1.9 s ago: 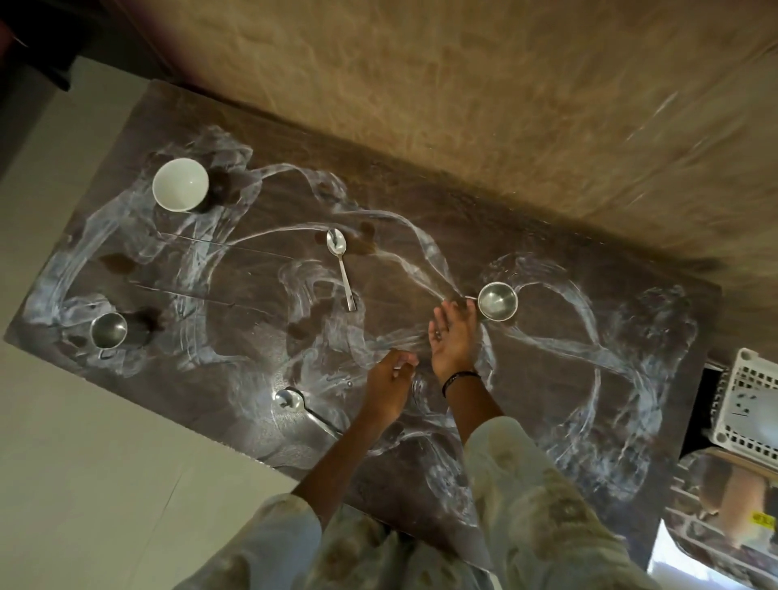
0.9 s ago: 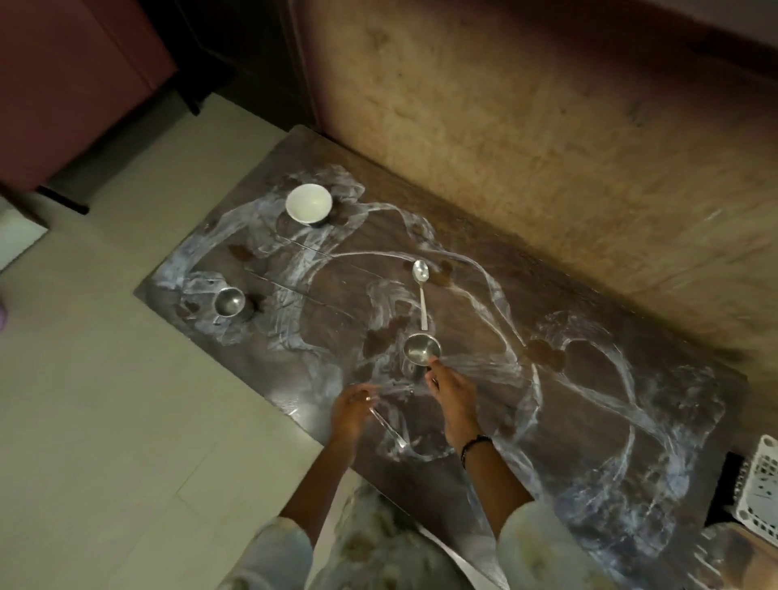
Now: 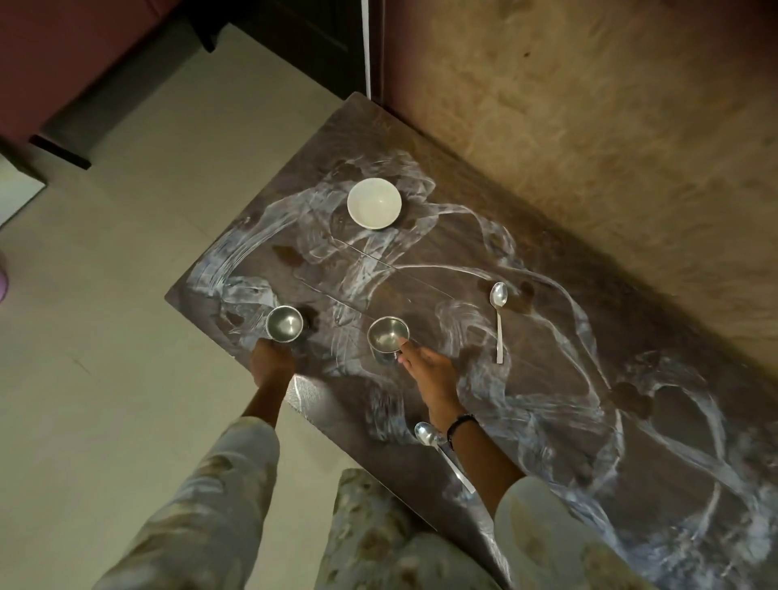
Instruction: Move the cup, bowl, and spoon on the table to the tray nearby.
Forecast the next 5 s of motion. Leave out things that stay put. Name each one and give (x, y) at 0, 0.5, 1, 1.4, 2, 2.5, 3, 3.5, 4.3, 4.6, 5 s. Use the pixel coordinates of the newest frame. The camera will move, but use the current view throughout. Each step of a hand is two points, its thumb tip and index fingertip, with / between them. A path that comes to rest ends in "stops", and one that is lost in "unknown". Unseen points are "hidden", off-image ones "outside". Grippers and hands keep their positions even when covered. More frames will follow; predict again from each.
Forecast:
small steel cup: (388, 336) (440, 351) (622, 526) outside outside outside outside outside stops
small steel cup: (284, 324) (388, 359) (560, 508) outside outside outside outside stops
left hand: (279, 351)/(274, 349) (388, 388)/(393, 388) (555, 540)/(558, 546) outside outside outside outside outside (638, 583)/(660, 588) (487, 507)/(491, 504) (427, 438)/(416, 436)
right hand: (397, 341)/(393, 357) (452, 364)/(442, 378) (629, 551)/(621, 565) outside outside outside outside outside outside (573, 488)/(575, 497) (504, 373)/(508, 381)

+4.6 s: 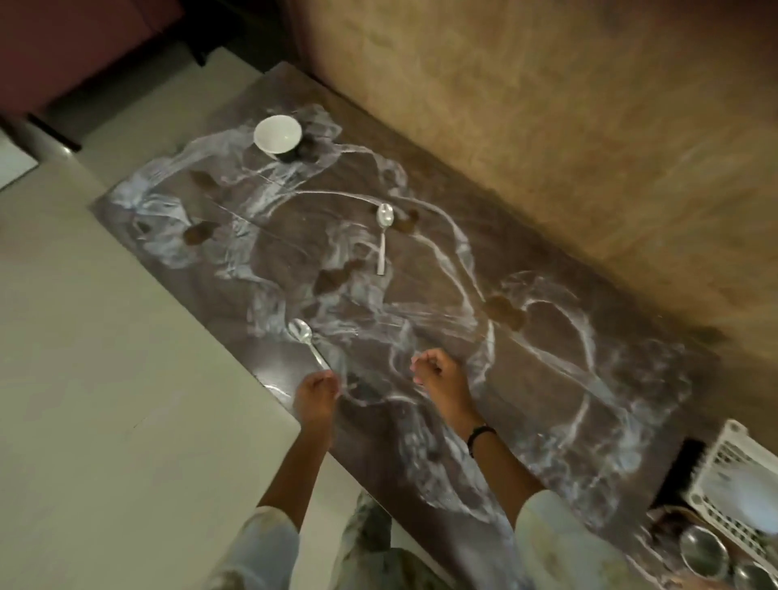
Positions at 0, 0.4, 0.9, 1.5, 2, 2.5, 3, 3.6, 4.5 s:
steel spoon: (312, 348) (318, 356) (327, 334) (377, 345) (467, 399) (654, 577) outside outside outside
steel spoon: (383, 238) (383, 238) (388, 246) (385, 336) (470, 398) (654, 575) outside outside outside
left hand: (334, 380)/(338, 376) (298, 331)/(291, 331) (304, 301)/(305, 306) (352, 311)/(355, 310) (455, 386)/(475, 396) (636, 548)/(631, 551) outside outside (525, 461)/(529, 447)
right hand: (415, 361)/(417, 369) (374, 272)/(377, 277) (384, 214)/(392, 219) (372, 308)/(373, 309) (475, 395)/(469, 389) outside outside outside (612, 442)/(603, 438)

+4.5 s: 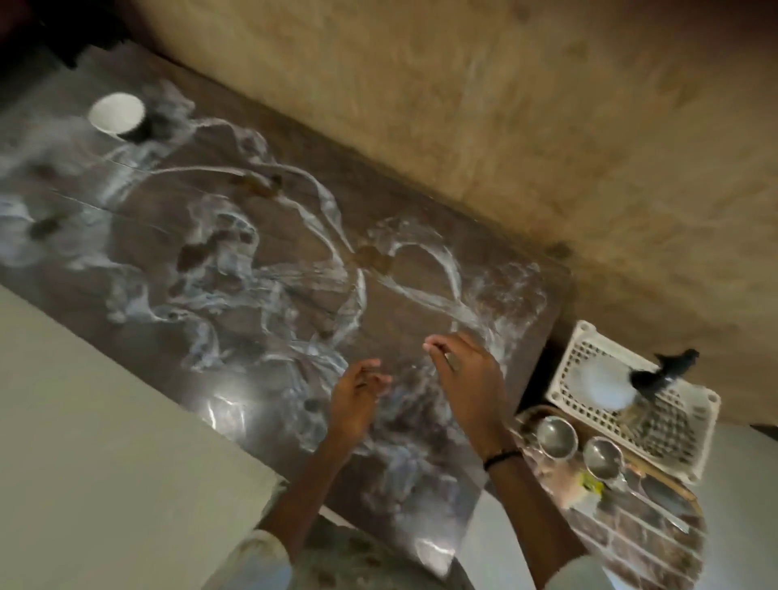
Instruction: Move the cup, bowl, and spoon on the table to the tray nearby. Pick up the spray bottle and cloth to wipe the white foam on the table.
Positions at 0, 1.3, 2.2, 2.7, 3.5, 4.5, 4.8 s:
white bowl: (118, 114) (127, 118) (271, 267) (487, 462) (562, 501) stops
left hand: (376, 384)/(378, 371) (94, 172)/(98, 169) (252, 277)/(252, 264) (461, 462)/(457, 441) (536, 505)/(532, 479) (642, 409)/(633, 350) (651, 392)/(649, 356)
right hand: (434, 344)/(430, 343) (152, 147)/(146, 144) (292, 271)/(294, 263) (514, 467)/(512, 439) (586, 513)/(584, 492) (652, 428)/(662, 392) (645, 428)/(654, 397)

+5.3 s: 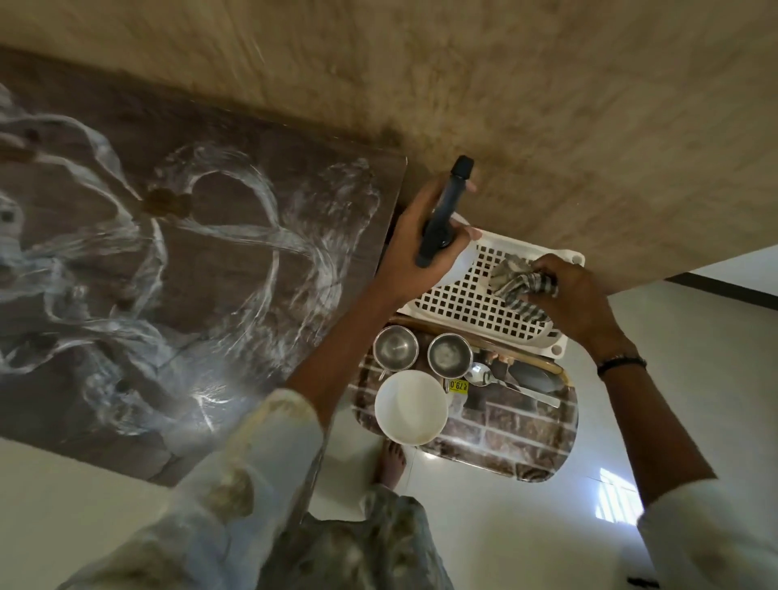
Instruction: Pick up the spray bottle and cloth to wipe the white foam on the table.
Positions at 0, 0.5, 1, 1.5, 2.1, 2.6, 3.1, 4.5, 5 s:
white spray bottle with black nozzle: (440, 249) (191, 503) outside outside outside outside outside (173, 530) (183, 518)
checkered cloth: (520, 288) (329, 410) (310, 491) (310, 499) (263, 485) (249, 482) (232, 461) (286, 460) (292, 454)
left hand: (466, 229)/(463, 192) (214, 456)/(227, 427) (231, 571)/(240, 560) (224, 568)/(213, 584) (187, 549)/(196, 545) (174, 546)/(180, 538) (166, 543)/(172, 534) (235, 478)/(232, 482) (246, 470)/(255, 461)
right hand: (525, 298)/(531, 274) (328, 423)/(334, 389) (312, 500)/(316, 474) (309, 506)/(320, 479) (260, 512)/(260, 463) (247, 523)/(239, 483) (221, 497)/(218, 458) (273, 489)/(268, 456) (278, 488)/(270, 455)

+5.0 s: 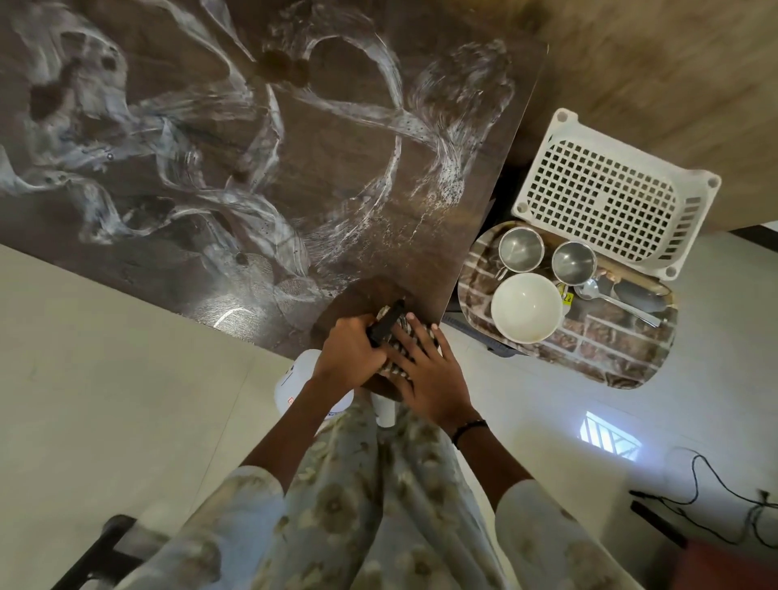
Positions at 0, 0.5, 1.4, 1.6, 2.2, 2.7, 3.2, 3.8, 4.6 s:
white spray bottle with black nozzle: (322, 378) (312, 362) (308, 342) (312, 338) (354, 299) (357, 291) (346, 275) (337, 255) (372, 200)
checkered cloth: (401, 341) (392, 253) (418, 283) (418, 235) (434, 243) (447, 221) (431, 225) (443, 204) (461, 182)
left hand: (383, 343)/(384, 338) (357, 320)/(361, 316) (356, 294)/(356, 297) (360, 291)/(361, 290) (419, 266)/(416, 269) (410, 249)/(405, 253) (393, 229)/(390, 231) (390, 211)/(388, 213) (440, 174)/(434, 173)
right hand: (393, 367)/(384, 339) (386, 280)/(381, 247) (419, 309)/(407, 279) (413, 260)/(410, 229) (427, 279)/(422, 260) (440, 251)/(438, 215) (431, 259)/(415, 217) (442, 237)/(432, 193) (438, 223)/(438, 190)

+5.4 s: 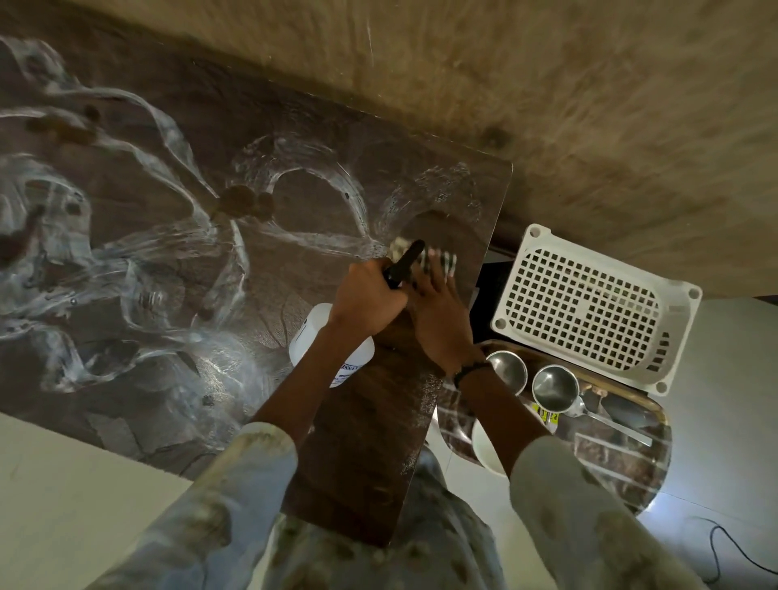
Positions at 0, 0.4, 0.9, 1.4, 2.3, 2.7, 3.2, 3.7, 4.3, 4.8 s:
white spray bottle with black nozzle: (338, 337) (337, 332) (342, 316) (375, 271) (311, 270) (288, 265) (273, 253) (247, 266) (238, 283) (237, 305)
checkered cloth: (424, 263) (441, 218) (458, 203) (461, 238) (454, 193) (398, 165) (416, 155) (355, 185) (330, 195) (306, 175)
left hand: (397, 287)/(394, 291) (396, 277)/(395, 280) (401, 264)/(398, 265) (439, 235)/(439, 238) (367, 211)/(361, 208) (342, 209)/(339, 203) (321, 195)/(317, 195) (296, 209)/(299, 204) (285, 222)/(287, 222) (288, 252)/(292, 250)
right hand: (417, 302)/(397, 263) (436, 251)/(420, 211) (454, 232)/(440, 195) (449, 276)/(435, 246) (448, 219)/(434, 200) (392, 192)/(377, 166) (412, 181)/(400, 152) (363, 208)/(339, 187) (331, 222)/(310, 200) (303, 206)/(285, 179)

